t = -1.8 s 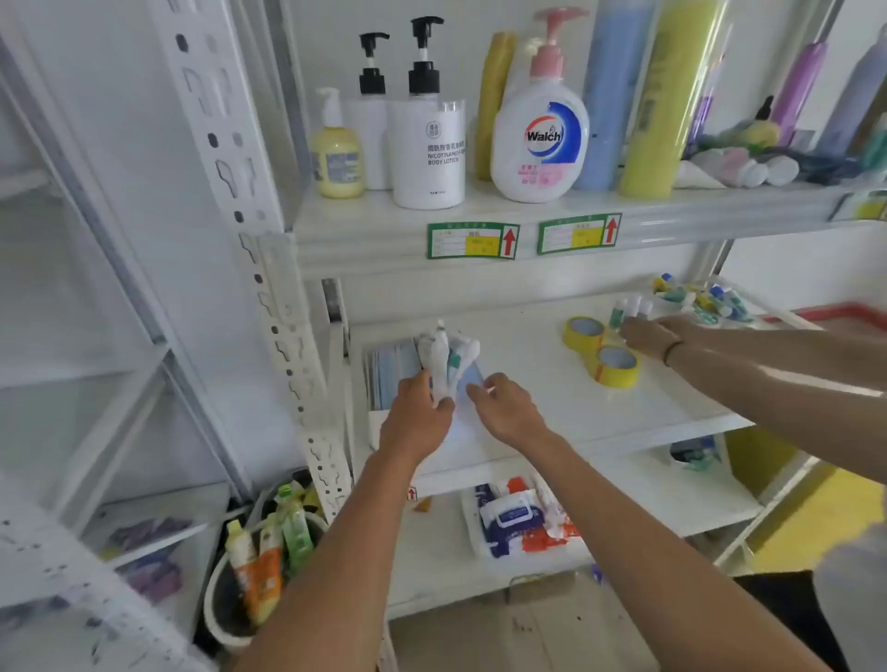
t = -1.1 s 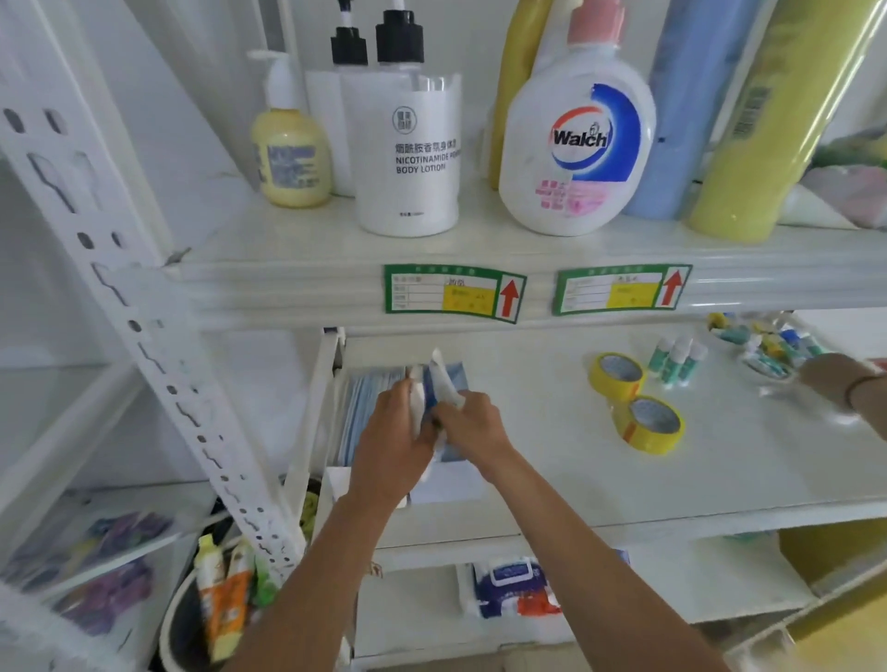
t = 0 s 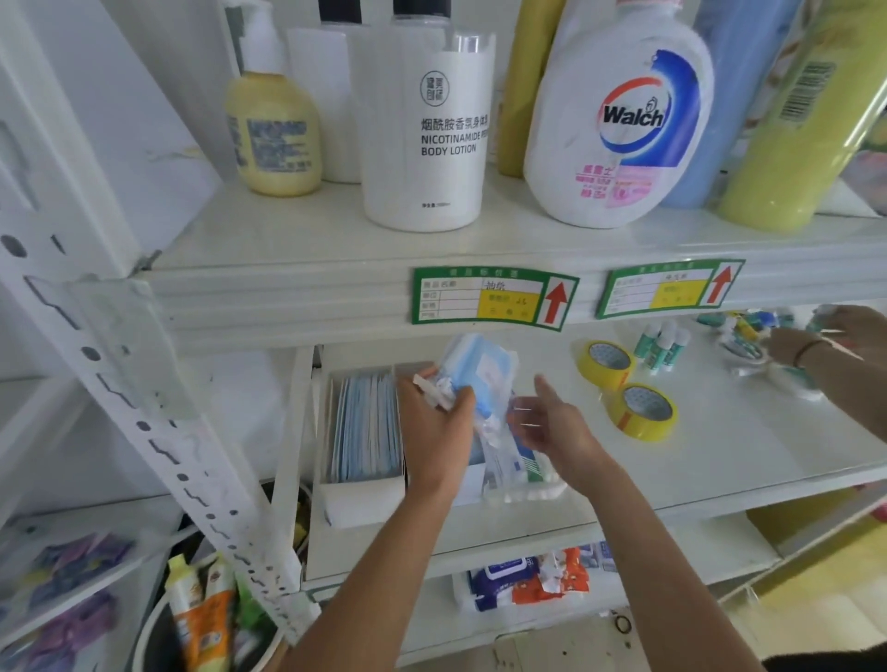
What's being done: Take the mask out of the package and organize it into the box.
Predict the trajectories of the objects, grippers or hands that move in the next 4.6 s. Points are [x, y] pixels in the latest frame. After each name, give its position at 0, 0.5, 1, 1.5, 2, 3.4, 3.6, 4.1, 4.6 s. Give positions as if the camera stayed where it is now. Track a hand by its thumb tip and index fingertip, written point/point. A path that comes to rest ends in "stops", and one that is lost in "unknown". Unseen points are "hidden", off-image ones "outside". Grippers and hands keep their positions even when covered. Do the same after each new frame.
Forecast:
clear plastic pack of blue masks: [480, 388] [511, 424] [462, 410] stops
left hand: [463, 389]/[443, 377] [424, 425]/[432, 416] [442, 452]/[441, 448] [422, 462]/[424, 454] [415, 461]/[414, 455] [361, 453]/[350, 470] [365, 455]/[350, 480] [346, 458]/[339, 464] [366, 465]/[348, 471]
right hand: [530, 383]/[509, 409] [540, 433]/[539, 430] [454, 435]/[457, 414] [437, 451]/[444, 416] [421, 440]/[432, 422] [377, 464]/[373, 437] [377, 464]/[368, 434] [377, 462]/[379, 437] [369, 463]/[382, 441]

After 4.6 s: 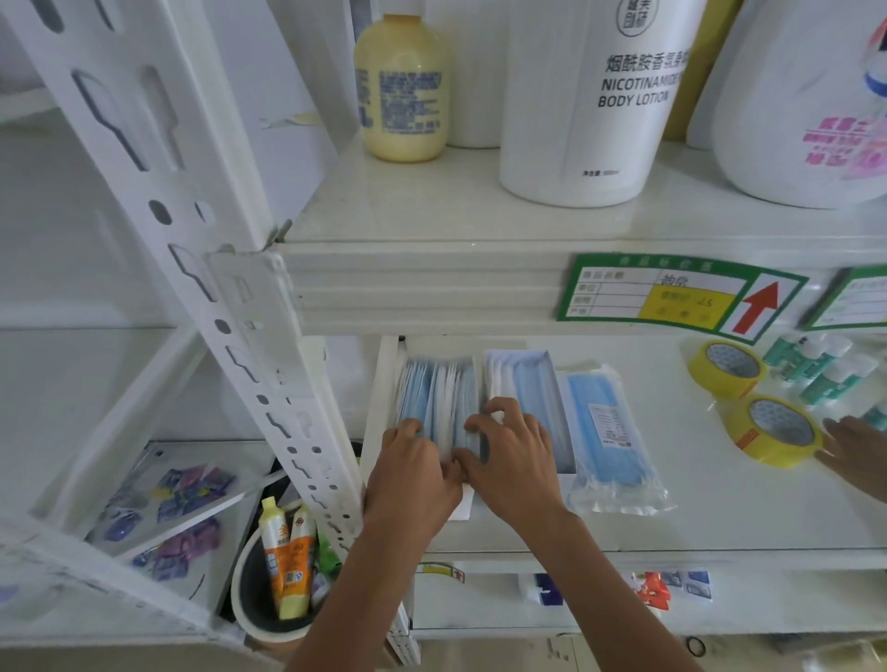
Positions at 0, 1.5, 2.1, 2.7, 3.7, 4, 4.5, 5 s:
bunch of white masks: [445, 406] [467, 410] [563, 394] [597, 385] [512, 401] [507, 389] [505, 388] [505, 380]
left hand: [453, 451]/[433, 453] [436, 461]/[436, 434] [512, 465]/[507, 425] [566, 478]/[560, 425] [542, 454]/[493, 388] [508, 444]/[484, 386] [505, 458]/[484, 396] [505, 454]/[493, 396]
right hand: [455, 449]/[468, 427] [495, 403]/[499, 418] [599, 378]/[610, 414] [618, 349]/[642, 380] [507, 372]/[515, 403] [519, 378]/[500, 384] [490, 406]/[478, 407] [498, 398]/[492, 411]

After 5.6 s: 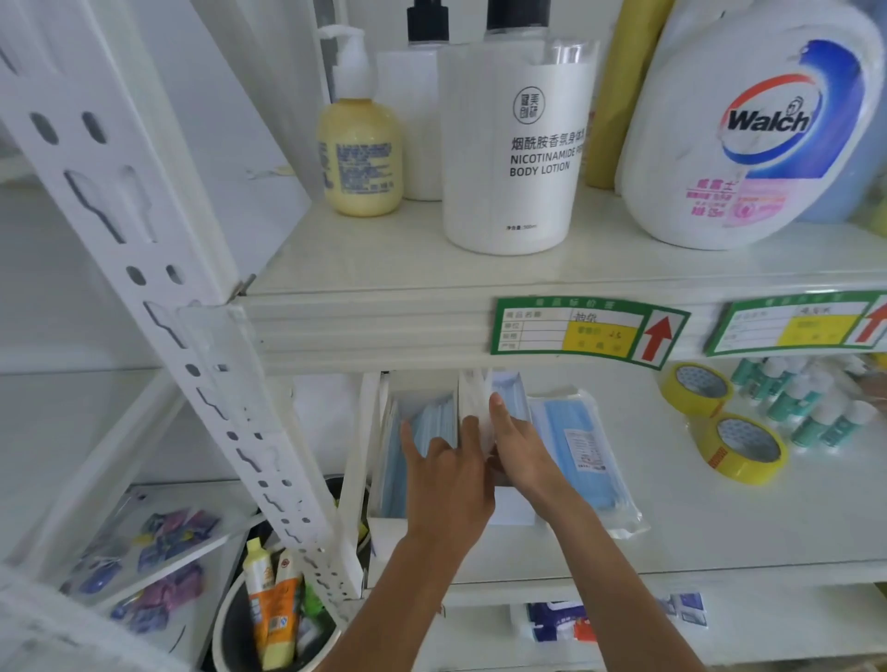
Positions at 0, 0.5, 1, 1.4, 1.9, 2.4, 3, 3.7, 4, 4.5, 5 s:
bunch of white masks: [474, 409] [477, 406] [486, 419] [476, 411] [486, 404] [487, 408] [492, 413] [488, 410] [481, 402] [487, 402] [488, 396]
left hand: [481, 476]/[464, 428] [501, 468]/[482, 417] [476, 454]/[483, 398] [477, 451]/[470, 405] [500, 444]/[488, 412] [504, 440]/[483, 426] [479, 442]/[481, 424] [480, 465]/[484, 438] [489, 453]/[490, 419] [487, 447]/[478, 410] [500, 428]/[490, 396]
right hand: [493, 392]/[474, 425] [484, 408]/[469, 422] [517, 438]/[513, 443] [484, 451]/[497, 440] [502, 433]/[511, 446] [507, 432]/[513, 444] [512, 435]/[518, 444] [510, 422]/[517, 401] [501, 424]/[503, 411] [511, 445]/[502, 432] [510, 440]/[503, 416]

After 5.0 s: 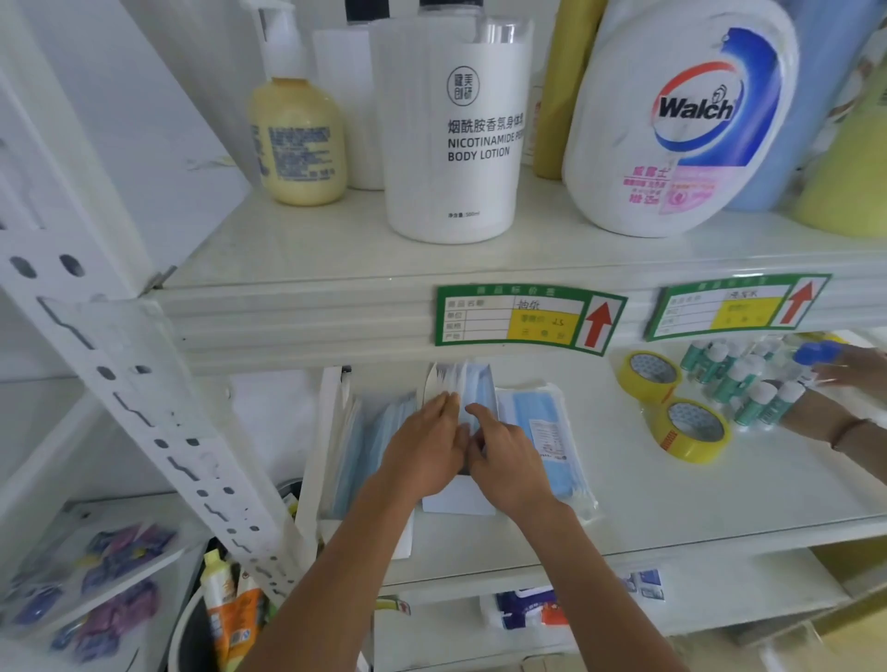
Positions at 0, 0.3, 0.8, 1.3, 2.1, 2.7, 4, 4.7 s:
bunch of white masks: [449, 391] [456, 403] [462, 427] [445, 422] [438, 422] [439, 408] [422, 413] [427, 413]
bunch of wrapped blue masks: [478, 392] [481, 397] [487, 416] [482, 419] [485, 423] [480, 420] [463, 445] [469, 434]
left hand: [461, 422]/[452, 390] [444, 441]/[461, 386] [451, 472]/[461, 445] [452, 471]/[468, 441] [450, 472]/[463, 454] [455, 472]/[466, 452] [459, 466]/[443, 475] [476, 455]/[450, 478]
right hand: [472, 434]/[464, 410] [472, 443]/[467, 416] [497, 465]/[492, 438] [495, 460]/[492, 443] [488, 471]/[490, 441] [476, 471]/[487, 442] [503, 489]/[483, 459] [478, 483]/[494, 440]

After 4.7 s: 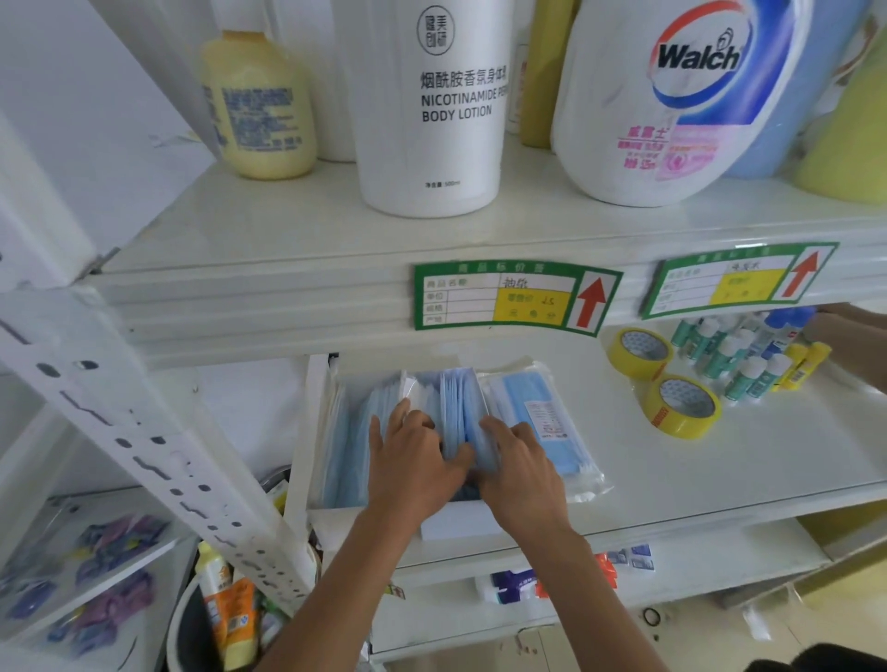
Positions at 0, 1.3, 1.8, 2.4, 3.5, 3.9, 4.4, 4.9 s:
bunch of white masks: [416, 398] [389, 404] stops
bunch of wrapped blue masks: [459, 418] [451, 431] [446, 426] [445, 429] [444, 429] [444, 427] [439, 426] [437, 416]
left hand: [467, 440]/[441, 462] [443, 446]/[426, 467] [436, 435]/[422, 461] [432, 438]/[417, 464] [438, 436]/[421, 462] [426, 434]/[408, 461] [428, 433]/[414, 462] [428, 428]/[434, 439]
right hand: [469, 467]/[484, 423] [485, 458]/[481, 451] [459, 462]/[474, 466] [490, 462]/[486, 476] [498, 457]/[497, 429] [511, 445]/[508, 434] [473, 458]/[467, 467] [465, 474]/[456, 458]

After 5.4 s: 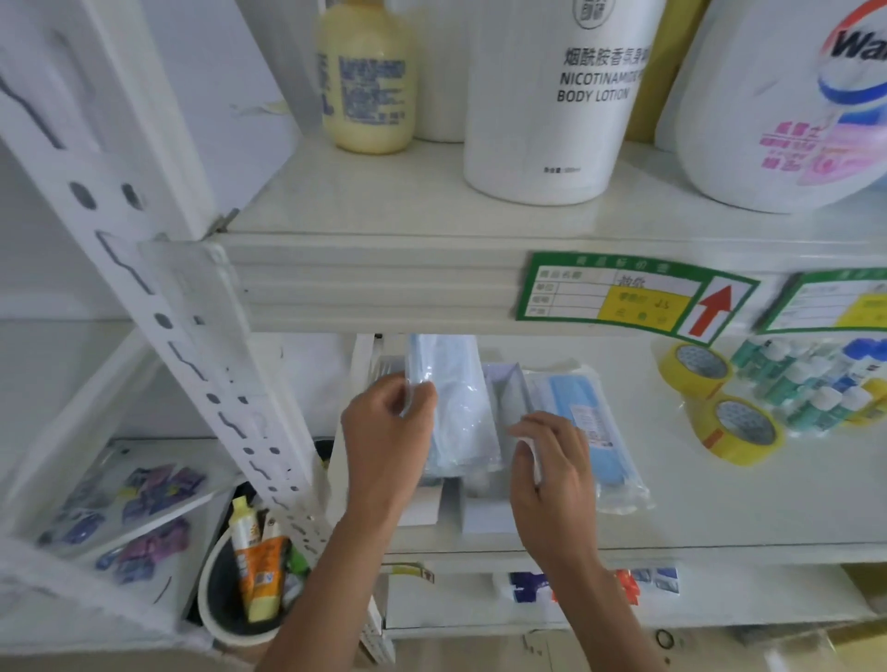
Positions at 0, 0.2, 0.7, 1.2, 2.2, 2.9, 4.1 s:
bunch of wrapped blue masks: [450, 402] [398, 400] [405, 386] [401, 384] [405, 392] [414, 405] [426, 398]
left hand: [423, 392]/[406, 426] [381, 404]/[379, 423] [416, 413]/[387, 400] [394, 423]/[376, 397] [413, 437]/[385, 383] [441, 470]/[413, 396] [423, 465]/[418, 412]
right hand: [530, 448]/[514, 437] [456, 459]/[439, 453] [419, 472]/[432, 478] [406, 472]/[438, 413] [425, 460]/[429, 433] [420, 421]/[426, 395] [435, 450]/[435, 426]

